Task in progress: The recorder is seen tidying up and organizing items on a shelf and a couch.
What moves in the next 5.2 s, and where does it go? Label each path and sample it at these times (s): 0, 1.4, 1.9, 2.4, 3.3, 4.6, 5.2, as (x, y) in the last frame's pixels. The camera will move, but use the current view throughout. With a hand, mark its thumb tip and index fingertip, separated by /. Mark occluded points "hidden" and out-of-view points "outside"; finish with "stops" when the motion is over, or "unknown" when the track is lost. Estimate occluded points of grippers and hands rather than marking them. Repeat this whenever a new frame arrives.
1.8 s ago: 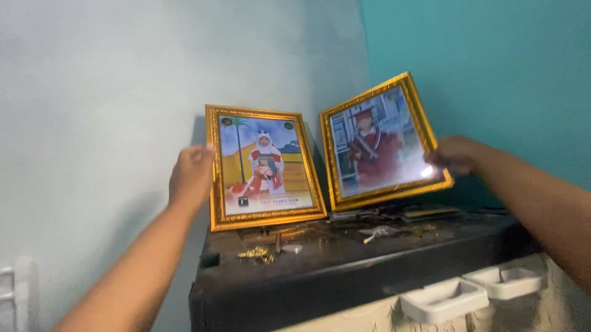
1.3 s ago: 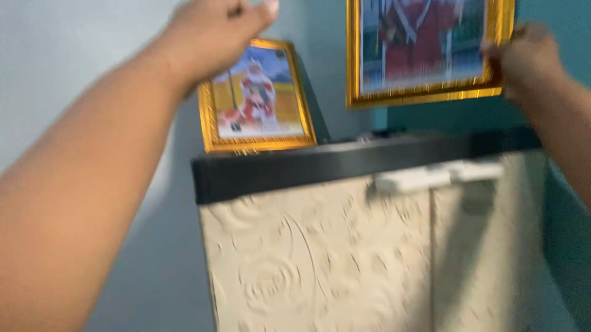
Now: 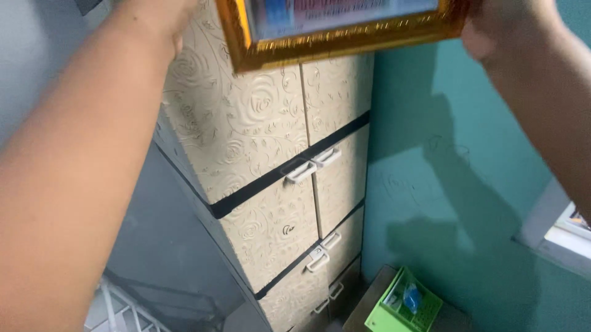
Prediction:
gold-framed graduation photo: (344, 14) (350, 184) (305, 203) (168, 279) outside outside outside
green plastic organizer tray: (404, 302) hidden hidden hidden (141, 299) (129, 298) (121, 276)
left hand: (253, 14)/(255, 18) (303, 207)/(299, 205) (252, 240)/(249, 235) outside outside outside outside

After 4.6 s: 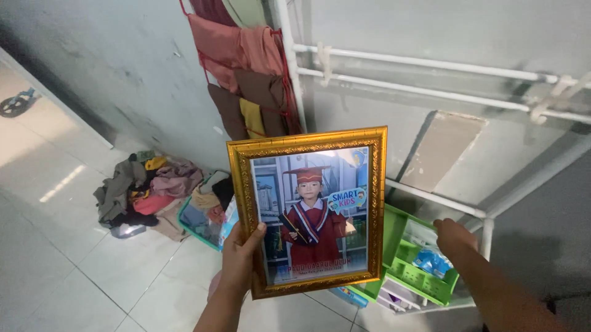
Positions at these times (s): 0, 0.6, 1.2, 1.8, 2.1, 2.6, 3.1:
gold-framed graduation photo: (311, 214) (309, 217) (324, 209) (509, 288) outside hidden hidden
green plastic organizer tray: (411, 258) (431, 241) (419, 250) stops
left hand: (262, 226)/(260, 218) (262, 225)/(261, 217) (273, 220)/(274, 211) (397, 269)/(393, 252) outside unknown
right hand: (444, 233)/(434, 223) (457, 228)/(454, 204) (454, 220)/(449, 200) outside/(569, 320) outside unknown

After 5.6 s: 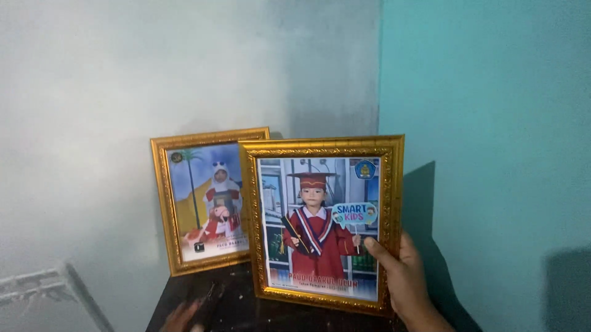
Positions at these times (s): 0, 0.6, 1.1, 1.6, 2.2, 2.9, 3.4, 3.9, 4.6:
gold-framed graduation photo: (321, 226) (313, 229) (220, 180) (208, 216) (213, 221) (217, 226) (221, 234) (214, 231) (214, 228)
purple cloth mask: hidden hidden (329, 306) outside (334, 330) (355, 310) (352, 320) outside outside
left hand: (204, 315)/(201, 292) (244, 233)/(229, 231) (163, 228)/(166, 211) (151, 263)/(161, 254) (159, 263)/(169, 255) (168, 266)/(176, 258) (172, 268)/(180, 263) (169, 266)/(177, 260) (169, 263)/(176, 261)
right hand: (370, 241)/(373, 231) (394, 243)/(378, 233) (366, 293)/(365, 285) outside/(346, 315) outside/(345, 325) (355, 318)/(363, 314) (358, 317)/(365, 314) outside/(329, 322) (349, 323)/(342, 321)

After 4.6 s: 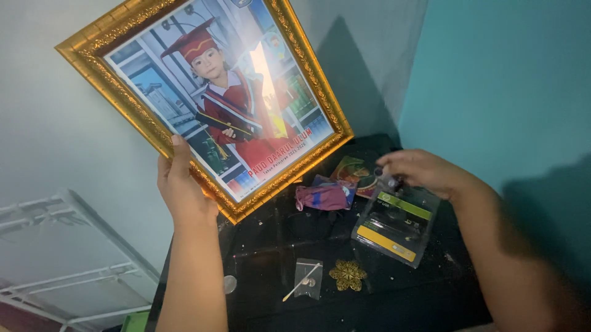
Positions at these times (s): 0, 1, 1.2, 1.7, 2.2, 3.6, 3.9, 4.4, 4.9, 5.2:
gold-framed graduation photo: (216, 90) (211, 95) (208, 95) (197, 97) (188, 90) (155, 84) (159, 82) (161, 83) (168, 80) (183, 80)
left hand: (177, 138)/(184, 135) (172, 143)/(178, 133) (168, 143)/(173, 133) (160, 144)/(168, 135) (152, 137)/(159, 132) (135, 140)/(143, 134) (134, 141)/(141, 134) (136, 140)/(142, 134) (141, 136)/(147, 131) (150, 135)/(157, 130)
right hand: (384, 170)/(375, 169) (333, 215)/(323, 204) (311, 246)/(292, 241) (302, 246)/(301, 244) (301, 237)/(304, 234) (258, 203)/(229, 205) (261, 203)/(256, 201) (286, 166)/(282, 170) (274, 172)/(276, 167) (276, 181)/(276, 167)

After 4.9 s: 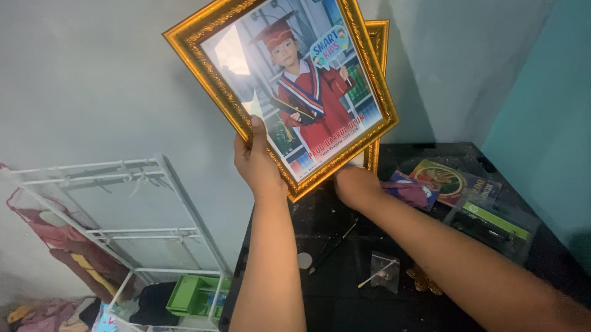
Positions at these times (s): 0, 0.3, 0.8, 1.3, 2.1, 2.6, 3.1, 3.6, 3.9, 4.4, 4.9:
gold-framed graduation photo: (286, 81) (297, 83) (314, 90) (299, 108) (287, 83) (284, 84) (285, 89) (289, 92) stops
gold dangling brooch: hidden hidden hidden hidden (294, 263) (296, 263) (318, 232) (353, 248) (347, 244) (348, 244) (365, 201)
dark green pencil: (333, 246) (333, 246) (333, 246) (333, 246) (333, 246) (333, 246) (333, 246) (333, 246) (333, 246) (334, 264) (358, 226)
left hand: (254, 120)/(255, 118) (261, 121)/(263, 120) (271, 123)/(272, 121) (261, 135)/(263, 134) (254, 124)/(254, 122) (251, 123)/(252, 119) (250, 125)/(250, 122) (256, 125)/(255, 122) stops
right hand: (339, 184)/(341, 181) (339, 193)/(341, 180) (367, 196)/(366, 197) (377, 199)/(372, 199) (376, 209)/(362, 209) (311, 268)/(299, 252) (334, 240)/(324, 230) (368, 254)/(356, 244) (362, 258)/(339, 235) (358, 252)/(350, 242) (373, 210)/(365, 211)

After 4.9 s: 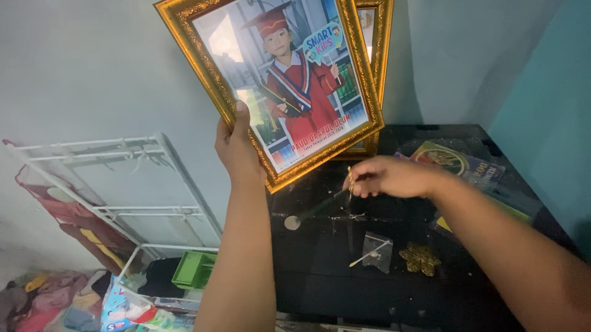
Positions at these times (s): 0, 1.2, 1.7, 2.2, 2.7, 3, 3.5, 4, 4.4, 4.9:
gold-framed graduation photo: (275, 74) (277, 79) (276, 71) (270, 75) (265, 74) (266, 72) (267, 74) (283, 73) (364, 94) (481, 70)
purple cloth mask: hidden hidden (401, 180) (388, 192) (404, 202) stops
small blue booklet: hidden hidden hidden (413, 187) (396, 179) (395, 187) hidden hidden hidden hidden
red and purple booklet with round emblem: (454, 164) (454, 164) (454, 164) (454, 164) (454, 164) (454, 164) (444, 167) (397, 206) stops
gold dangling brooch: (350, 183) (344, 191) (337, 203) stops
dark green pencil: (325, 203) (387, 227) (375, 242) stops
left hand: (240, 105)/(239, 105) (243, 107)/(244, 107) (243, 108)/(244, 108) (238, 111)/(238, 108) (234, 110)/(235, 106) (234, 110)/(236, 107) (236, 113)/(239, 110) (246, 113)/(250, 110) (294, 119)/(296, 115) (235, 123)/(225, 119)
right hand: (354, 190)/(348, 191) (353, 162)/(348, 162) (388, 168)/(389, 156) (383, 189)/(374, 178) (409, 187)/(401, 167) (407, 189)/(404, 182) (454, 161)/(454, 153) (405, 132)/(404, 108) (458, 106)/(445, 95) (556, 91)/(551, 82)

